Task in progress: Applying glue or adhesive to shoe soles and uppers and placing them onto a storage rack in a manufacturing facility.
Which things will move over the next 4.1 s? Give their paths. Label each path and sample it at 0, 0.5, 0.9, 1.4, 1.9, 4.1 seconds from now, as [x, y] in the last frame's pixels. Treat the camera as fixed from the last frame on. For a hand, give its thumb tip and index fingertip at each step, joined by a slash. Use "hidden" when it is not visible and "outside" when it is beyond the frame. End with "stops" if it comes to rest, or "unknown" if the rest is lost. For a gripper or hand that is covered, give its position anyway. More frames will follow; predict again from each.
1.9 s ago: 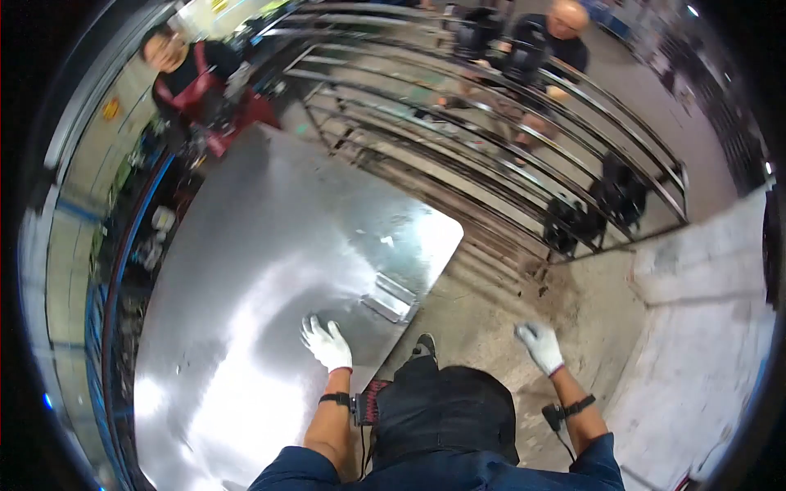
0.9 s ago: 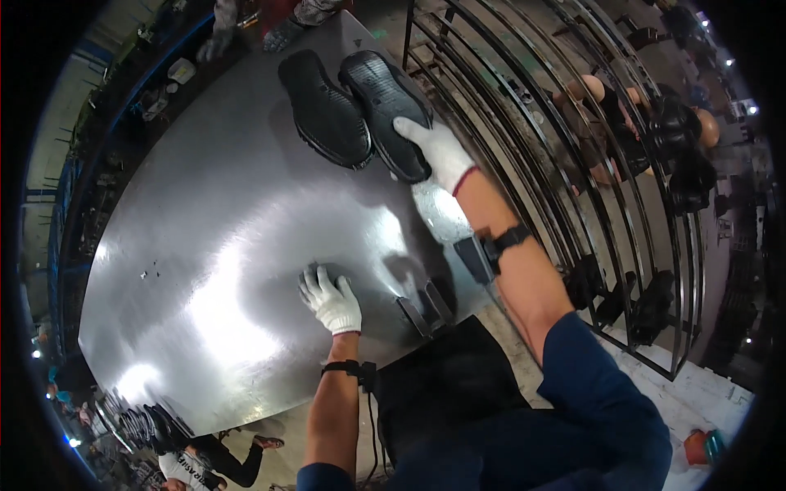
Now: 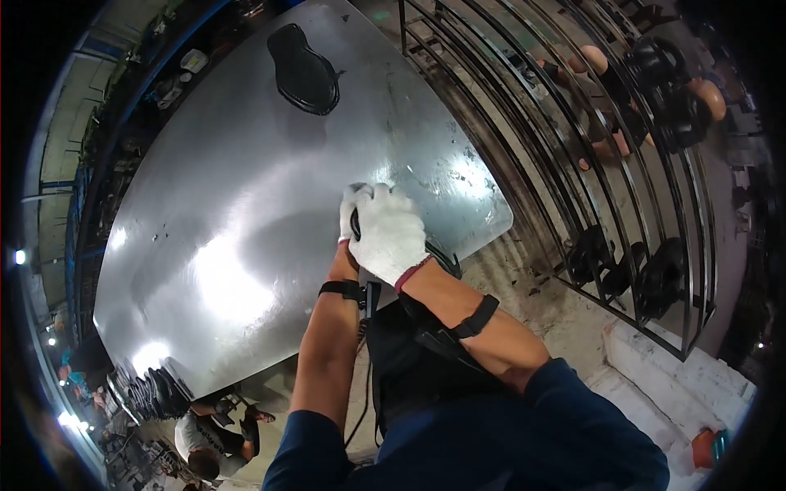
black leather shoe: [411, 249] [503, 253] [414, 193] [414, 193] [414, 193] [462, 235]
black leather shoe: [303, 71] [303, 71] [303, 71] [303, 71] [359, 149] [511, 217]
silver metal shoe last: hidden [430, 278] [426, 272] [259, 272] [155, 304] [155, 304]
left hand: [372, 196]/[364, 191] [358, 209]/[346, 189] [375, 216]/[374, 207] [206, 274]/[221, 255] [333, 147]/[322, 147] [329, 232]/[315, 216]
right hand: [358, 236]/[367, 195] [515, 277]/[538, 273] [447, 289]/[453, 266] [343, 97]/[355, 96] [394, 181]/[398, 170] [492, 262]/[500, 256]

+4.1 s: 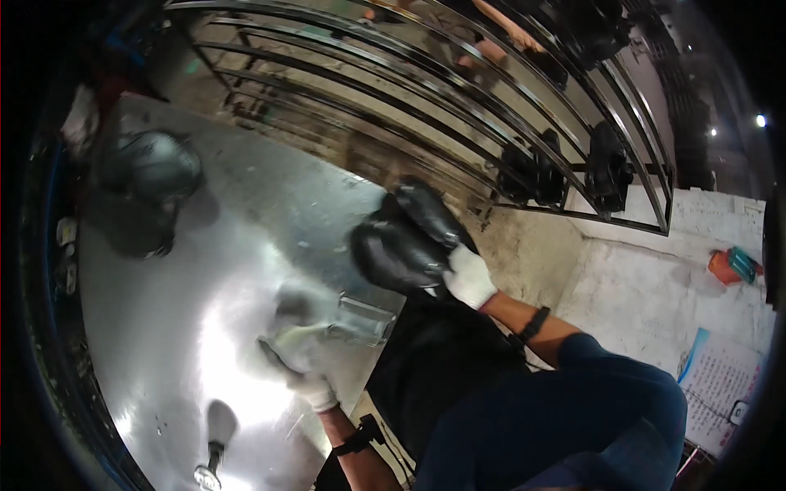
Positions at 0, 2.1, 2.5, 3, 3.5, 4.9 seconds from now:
black leather shoe: [157, 168] [327, 305] [395, 339] [448, 356] [289, 325] [289, 325]
black leather shoe: [129, 221] [129, 221] [129, 221] [129, 221] [129, 221] [357, 364]
silver metal shoe last: [295, 350] outside outside hidden hidden hidden
silver metal shoe last: hidden hidden hidden [349, 407] [338, 372] outside
left hand: [288, 355]/[264, 345] [248, 286]/[255, 272] [270, 287]/[269, 289] [295, 339]/[275, 325] [320, 321]/[318, 297] [259, 307]/[262, 295]
right hand: [441, 266]/[445, 253] [362, 349]/[349, 319] [298, 364]/[265, 322] [465, 336]/[479, 340] [400, 325]/[386, 296] [322, 379]/[293, 354]

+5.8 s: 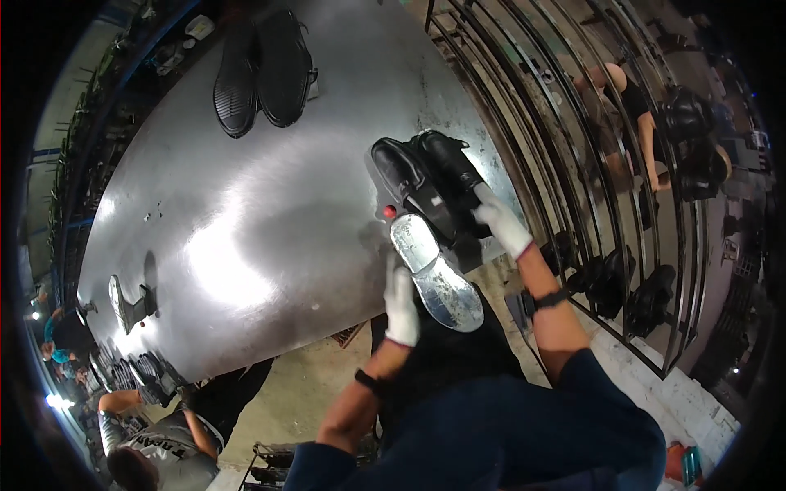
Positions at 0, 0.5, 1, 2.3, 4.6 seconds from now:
black leather shoe: [411, 187] [372, 197] [642, 268] hidden hidden
black leather shoe: [454, 174] [398, 153] [658, 252] hidden hidden
black leather shoe: [285, 69] [285, 69] [285, 69] [339, 143] [433, 189]
silver metal shoe last: [436, 273] [204, 297] hidden [123, 320] [123, 320]
left hand: [400, 262]/[395, 242] [198, 301]/[208, 272] [303, 257]/[312, 256] [339, 182]/[327, 180] [231, 170]/[226, 178]
right hand: [467, 214]/[463, 186] [433, 204]/[437, 177] [568, 285]/[567, 278] [387, 152]/[387, 150] [417, 226]/[425, 194]

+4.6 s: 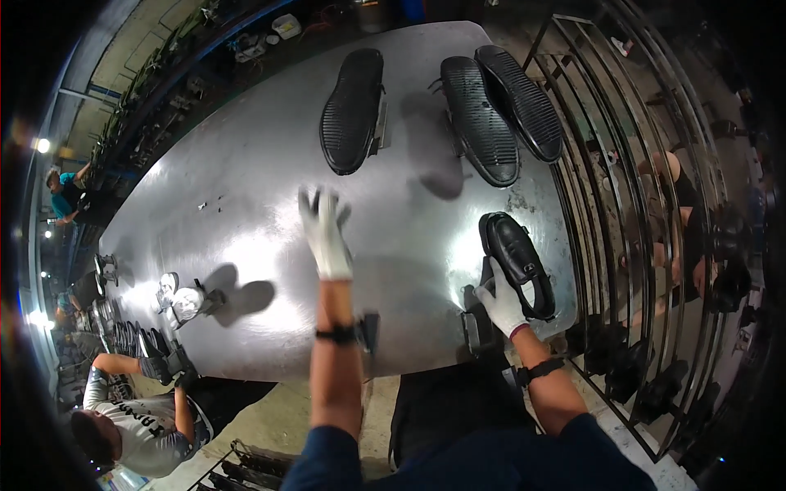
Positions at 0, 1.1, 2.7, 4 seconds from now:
black leather shoe: [517, 263] [517, 263] [491, 253] hidden
black leather shoe: [351, 110] [466, 331] [538, 231] hidden
silver metal shoe last: hidden hidden [222, 312] [184, 304]
left hand: [328, 191]/[313, 192] [454, 245]/[450, 240] [265, 290]/[258, 287] [466, 311]/[466, 286]
right hand: [483, 289]/[496, 260] [464, 312]/[489, 269] [515, 270]/[528, 263] [581, 249]/[573, 244]

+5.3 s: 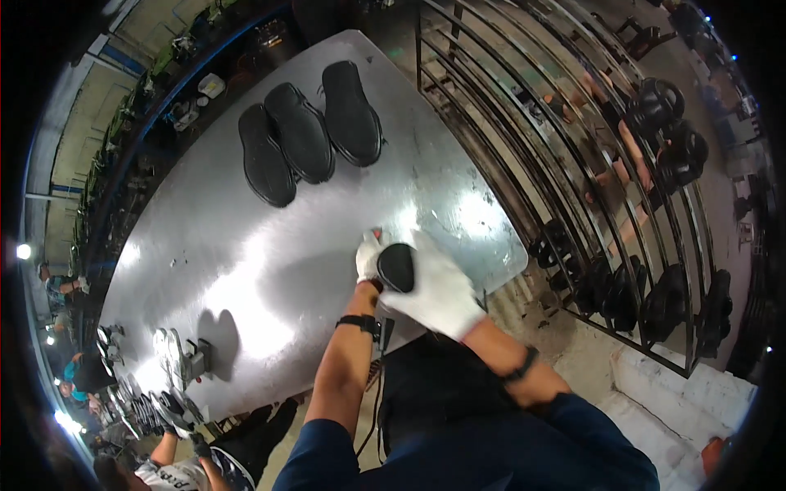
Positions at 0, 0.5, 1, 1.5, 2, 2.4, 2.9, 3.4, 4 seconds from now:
black leather shoe: [415, 285] [531, 326] [453, 205] [453, 205] [453, 205] [453, 205] [453, 205] [453, 205] [461, 214]
black leather shoe: [351, 113] [351, 113] [351, 113] [387, 99] [440, 235] [437, 294] [546, 329] [447, 192] [472, 170]
silver metal shoe last: hidden [443, 306] [442, 285] [229, 323] [189, 348] stops
silver metal shoe last: hidden hidden hidden hidden hidden hidden [451, 295] [440, 305] [275, 318]
left hand: [385, 230]/[381, 233] [400, 261]/[392, 243] [417, 270]/[421, 263] [236, 322]/[239, 312] [387, 197]/[386, 192] [406, 229]/[399, 227] [414, 268]/[403, 250] [410, 295]/[408, 280] [260, 336]/[267, 315]
right hand: [395, 290]/[418, 234] [529, 339]/[548, 330] [477, 302]/[477, 283] [389, 104]/[389, 109] [456, 268]/[460, 250] [399, 276]/[402, 238] [543, 359]/[537, 351] [475, 252]/[477, 222] [478, 203]/[479, 187]

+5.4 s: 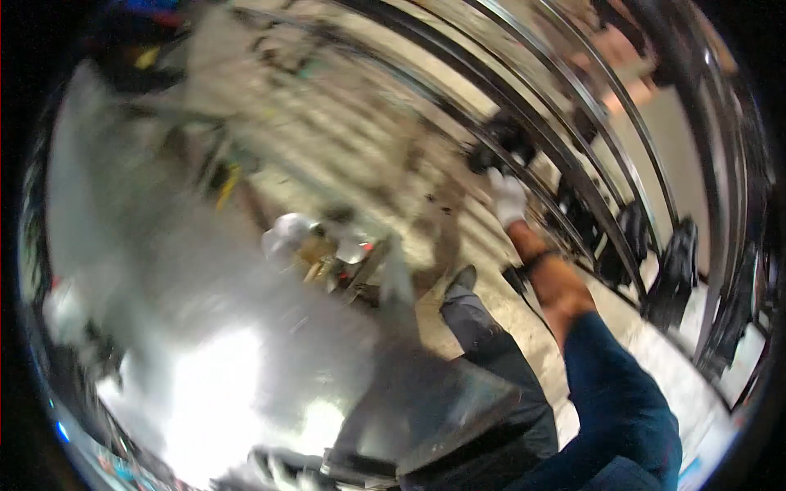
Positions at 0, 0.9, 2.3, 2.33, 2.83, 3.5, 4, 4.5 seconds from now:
black leather shoe: hidden [150, 464] outside outside outside stops
black leather shoe: hidden hidden hidden hidden hidden hidden [218, 479] outside
left hand: [309, 449]/[291, 428] [195, 395]/[188, 365] outside outside [274, 423]/[273, 403] [166, 479]/[159, 460] [186, 386]/[183, 368] [230, 405]/[233, 387]
right hand: [497, 184]/[499, 179] outside/[217, 464] outside outside outside [88, 412]/[93, 378] outside/[253, 449] outside

